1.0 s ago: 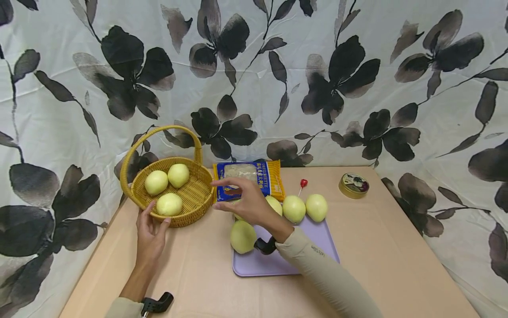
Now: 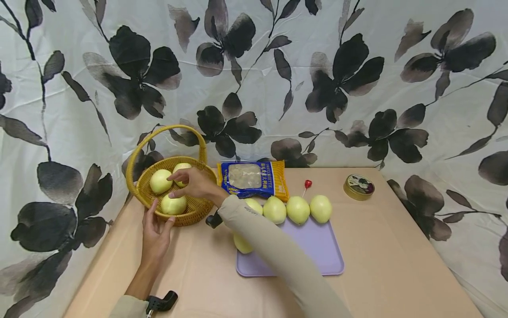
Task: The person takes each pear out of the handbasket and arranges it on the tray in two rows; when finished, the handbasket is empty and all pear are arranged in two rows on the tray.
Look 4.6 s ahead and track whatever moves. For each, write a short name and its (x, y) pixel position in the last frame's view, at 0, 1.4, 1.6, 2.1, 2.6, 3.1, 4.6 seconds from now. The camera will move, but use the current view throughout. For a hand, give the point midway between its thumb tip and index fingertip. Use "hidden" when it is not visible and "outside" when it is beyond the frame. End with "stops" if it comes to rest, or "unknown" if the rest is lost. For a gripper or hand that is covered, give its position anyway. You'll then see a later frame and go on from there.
pale green pear: (174, 205) (176, 188) (177, 185) (190, 187) (216, 199) (247, 210) (272, 234)
right hand: (165, 190) (166, 185) (166, 182) (181, 184) (208, 195) (241, 208) (266, 235)

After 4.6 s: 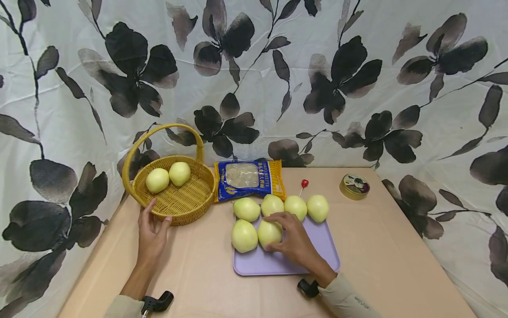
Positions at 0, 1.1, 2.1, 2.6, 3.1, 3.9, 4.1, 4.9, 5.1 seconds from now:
pale green pear: (179, 173) (179, 173) (179, 173) (177, 172) (177, 175) (177, 194) (179, 196) (186, 182) (192, 183)
right hand: (263, 235) (214, 197) (170, 172) (170, 172) (170, 177) (170, 196) (172, 197) (179, 184) (185, 184)

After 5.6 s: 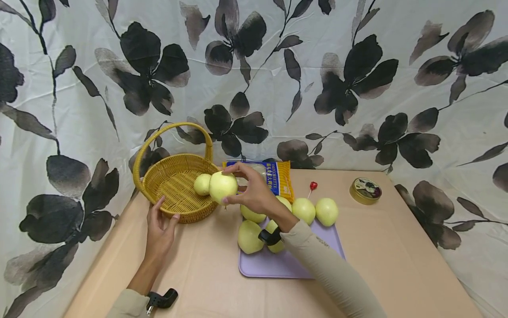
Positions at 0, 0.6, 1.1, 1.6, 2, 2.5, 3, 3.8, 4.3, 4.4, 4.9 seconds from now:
pale green pear: (223, 187) (265, 205) (297, 220) (303, 232) (302, 236) stops
right hand: (220, 188) (266, 205) (297, 222) (302, 234) (300, 238) (302, 238) (301, 226) (260, 180) (218, 167) (214, 166) (194, 172)

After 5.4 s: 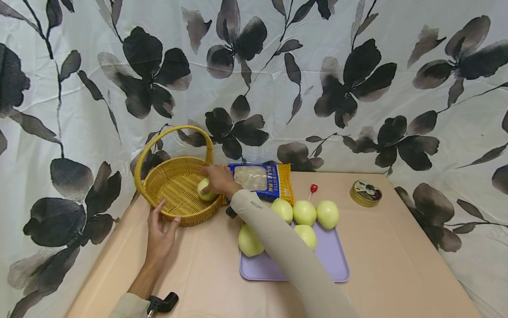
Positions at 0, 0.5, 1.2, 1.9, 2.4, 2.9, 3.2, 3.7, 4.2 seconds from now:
pale green pear: (208, 189) (204, 192) (191, 182) (219, 196) (253, 204) (287, 208) (308, 213) (331, 226) (331, 239)
right hand: (196, 182) (195, 191) (182, 183) (210, 197) (244, 203) (282, 206) (303, 210) (327, 223) (326, 237)

